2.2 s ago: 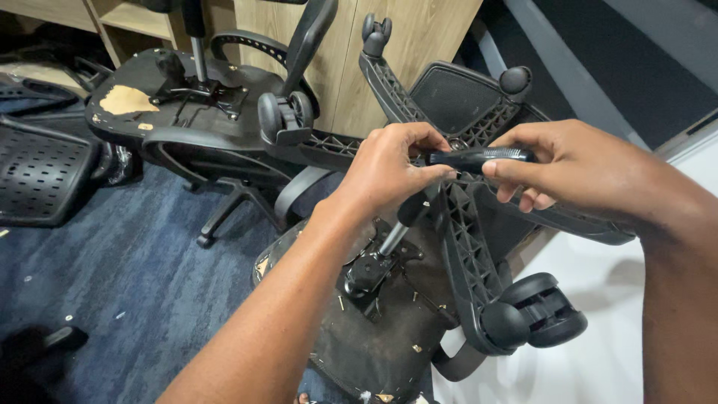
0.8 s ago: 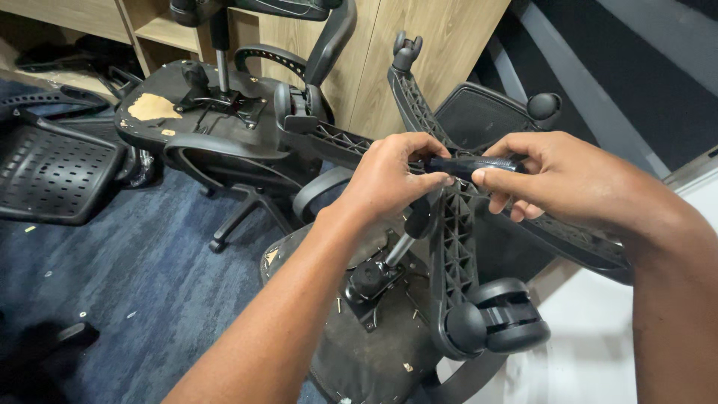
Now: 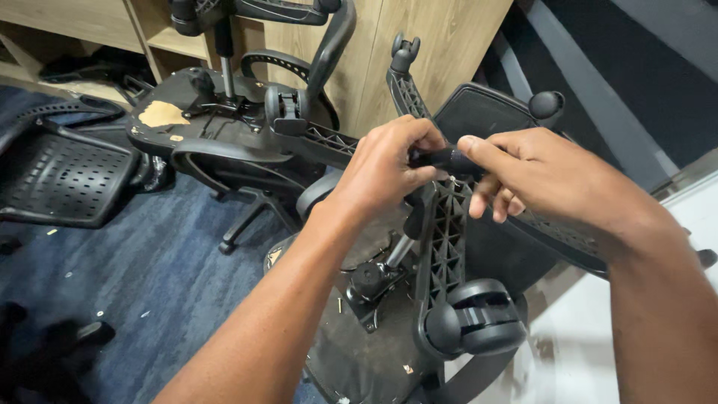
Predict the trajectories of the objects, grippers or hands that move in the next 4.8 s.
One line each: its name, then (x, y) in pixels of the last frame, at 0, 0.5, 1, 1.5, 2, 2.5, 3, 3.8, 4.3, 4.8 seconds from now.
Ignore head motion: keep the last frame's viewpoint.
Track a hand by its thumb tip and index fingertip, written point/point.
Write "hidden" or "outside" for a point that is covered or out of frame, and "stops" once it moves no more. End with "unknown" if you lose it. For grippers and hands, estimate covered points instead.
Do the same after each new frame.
black-handled screwdriver: (449, 160) (457, 158) (458, 151) (467, 143) (468, 142) (469, 139) (460, 136) (458, 139) (461, 128) (458, 137)
black five-legged chair base with casters: (451, 177) (465, 180) (471, 176) (480, 173) (478, 174) (482, 170) (474, 165) stops
left hand: (445, 176)/(437, 143) (443, 172)/(441, 146) (446, 174)/(438, 143) (442, 168)/(439, 143) (442, 164)/(435, 142) (447, 161)/(440, 139) (440, 155)/(431, 133) (439, 156)/(427, 137) (435, 152)/(430, 128) (442, 159)/(436, 132)
right hand: (459, 148)/(463, 178) (476, 142)/(483, 176) (481, 140)/(489, 171) (490, 156)/(484, 118) (494, 156)/(486, 136) (496, 150)/(493, 136) (483, 110)/(487, 153) (487, 126)/(481, 139) (488, 135)/(483, 133) (488, 122)/(490, 144)

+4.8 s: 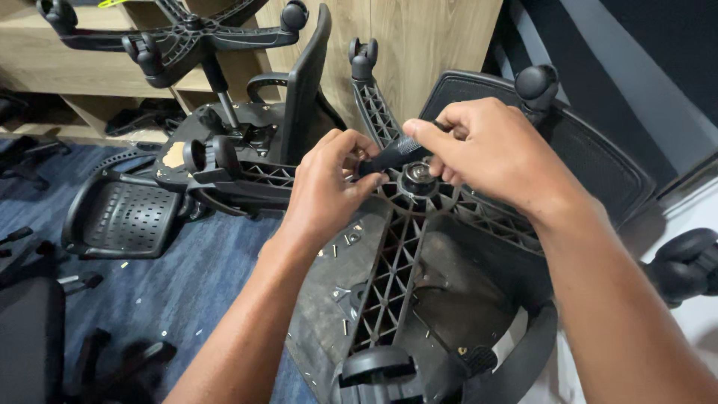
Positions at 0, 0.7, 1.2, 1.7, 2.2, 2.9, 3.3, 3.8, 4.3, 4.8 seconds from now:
black-handled screwdriver: (393, 155) (391, 157) (395, 159) (365, 150) (351, 149) (366, 133) (381, 131) (365, 134) (364, 139) (391, 146)
left hand: (383, 180)/(369, 153) (384, 175)/(383, 146) (377, 183)/(379, 151) (365, 184)/(350, 141) (371, 174)/(348, 128) (370, 166)/(353, 127) (384, 156)/(369, 119) (370, 163)/(366, 134) (373, 164)/(363, 132) (393, 180)/(379, 138)
right hand: (415, 135)/(432, 156) (408, 143)/(420, 141) (400, 138)/(434, 167) (368, 135)/(394, 143) (352, 128)/(391, 143) (369, 133)/(393, 94) (384, 105)/(406, 107) (368, 131)/(366, 111) (368, 118)/(379, 103) (399, 128)/(409, 109)

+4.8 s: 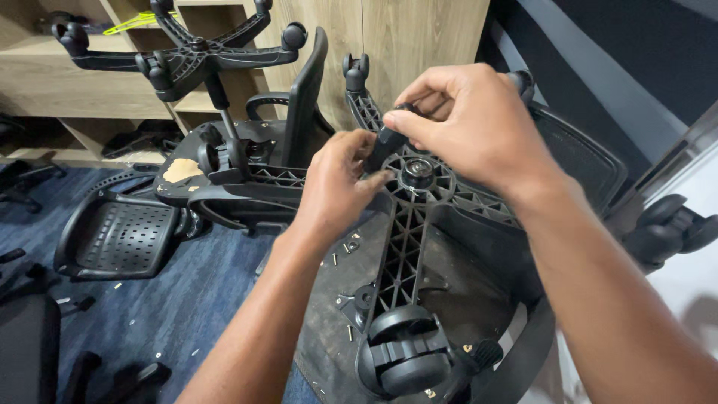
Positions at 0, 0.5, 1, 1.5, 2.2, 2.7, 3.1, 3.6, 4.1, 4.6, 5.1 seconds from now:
black-handled screwdriver: (387, 140) (377, 129) (375, 126) (367, 132) (396, 97) (393, 96) (371, 113) (336, 123) (335, 128) (340, 126) (347, 124)
left hand: (390, 174)/(375, 136) (376, 162)/(364, 126) (380, 157)/(372, 117) (380, 167)/(368, 134) (396, 136)/(401, 115) (402, 134)/(402, 117) (389, 149)/(378, 112) (337, 104)/(333, 90) (329, 93)/(324, 88) (337, 94)/(322, 97) (353, 92)/(319, 103)
right hand: (394, 120)/(402, 104) (371, 118)/(386, 103) (367, 114)/(374, 108) (371, 123)/(371, 98) (399, 87)/(396, 55) (393, 86)/(393, 54) (374, 111)/(365, 75) (340, 167)/(353, 138) (346, 178)/(348, 144) (342, 180)/(357, 160) (338, 162)/(355, 144)

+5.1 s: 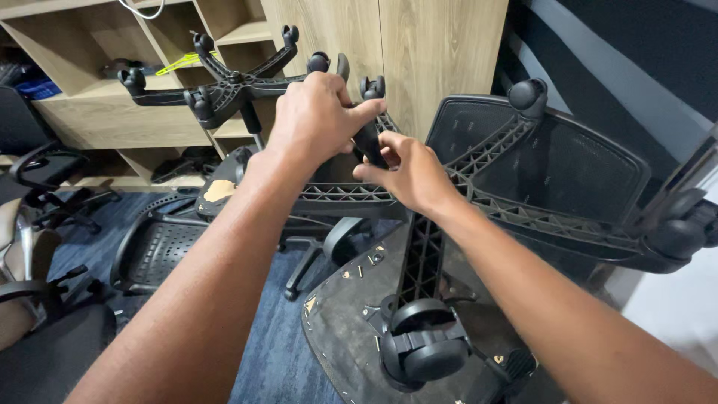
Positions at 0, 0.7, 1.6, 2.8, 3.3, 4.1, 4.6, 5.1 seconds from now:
black-handled screwdriver: (368, 140) (361, 135) (357, 145) (357, 148) (346, 145) (380, 149) (390, 159) (403, 164)
black five-legged chair base with casters: (431, 193) (428, 193) (426, 199) (418, 197) (411, 194) (412, 199) (408, 199) (419, 197)
left hand: (373, 111)/(342, 122) (365, 124)/(376, 86) (352, 134)/(362, 115) (348, 124)/(359, 119) (343, 115)/(335, 112) (370, 130)/(375, 116) (393, 140)/(388, 137) (401, 142)/(379, 141)
right hand: (360, 176)/(376, 158) (376, 178)/(381, 156) (370, 181)/(368, 166) (372, 179)/(356, 163) (357, 186)/(353, 169) (394, 185)/(394, 160) (386, 184)/(387, 162) (398, 203)/(400, 182)

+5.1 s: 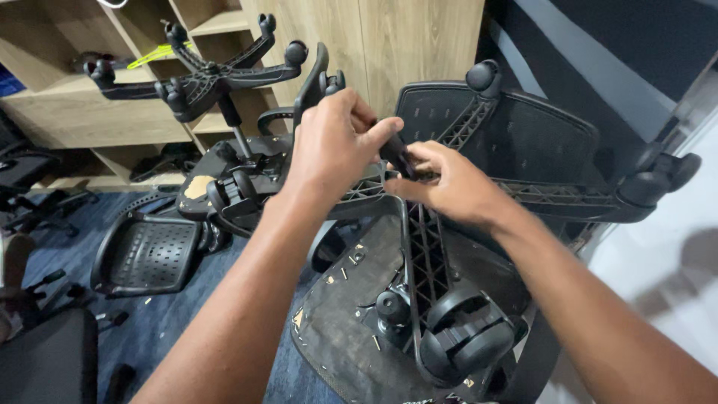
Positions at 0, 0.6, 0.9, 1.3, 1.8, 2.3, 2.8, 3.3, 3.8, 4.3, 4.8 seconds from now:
black-handled screwdriver: (394, 150) (415, 147) (415, 151) (404, 152) (402, 147) (396, 140) stops
left hand: (391, 128)/(367, 129) (420, 134)/(415, 115) (433, 137)/(421, 111) (411, 143)/(406, 122) (398, 145)/(413, 129) (407, 120)/(381, 121) (407, 112)/(403, 114) (402, 113)/(399, 117) (406, 111)/(408, 108) (380, 131)/(398, 114) (391, 132)/(398, 120)
right hand: (391, 191)/(391, 170) (420, 177)/(409, 163) (413, 189)/(418, 170) (402, 190)/(401, 165) (404, 182)/(405, 166) (395, 171)/(403, 164) (397, 168)/(394, 151) (397, 170)/(398, 155) (399, 167)/(407, 157) (406, 162)/(399, 153) (395, 170)/(399, 164)

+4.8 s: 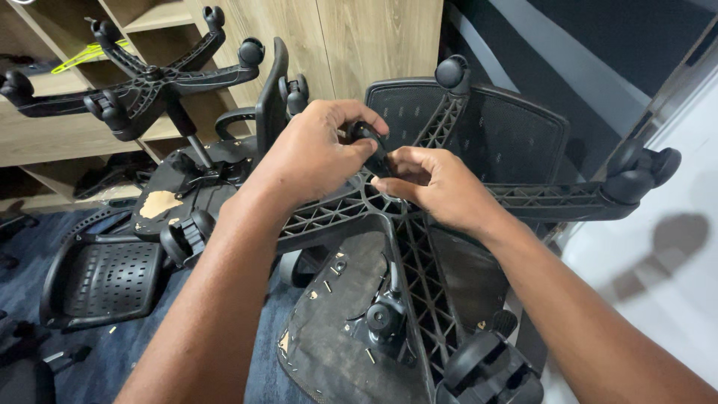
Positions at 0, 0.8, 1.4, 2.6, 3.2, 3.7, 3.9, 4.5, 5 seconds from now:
left hand: (370, 148)/(376, 132) (371, 135)/(344, 132) (365, 139)/(360, 130) (366, 135)/(382, 115) (371, 136)/(376, 122) (378, 140)/(378, 131) (403, 137)/(390, 130) (368, 171)/(388, 140) (362, 155)/(380, 134)
right hand: (377, 187)/(380, 178) (388, 181)/(379, 168) (377, 183)/(385, 161) (375, 174)/(378, 152) (371, 187)/(379, 150) (370, 193)/(378, 156) (371, 183)/(384, 146) (379, 190)/(387, 168) (384, 184)/(381, 163)

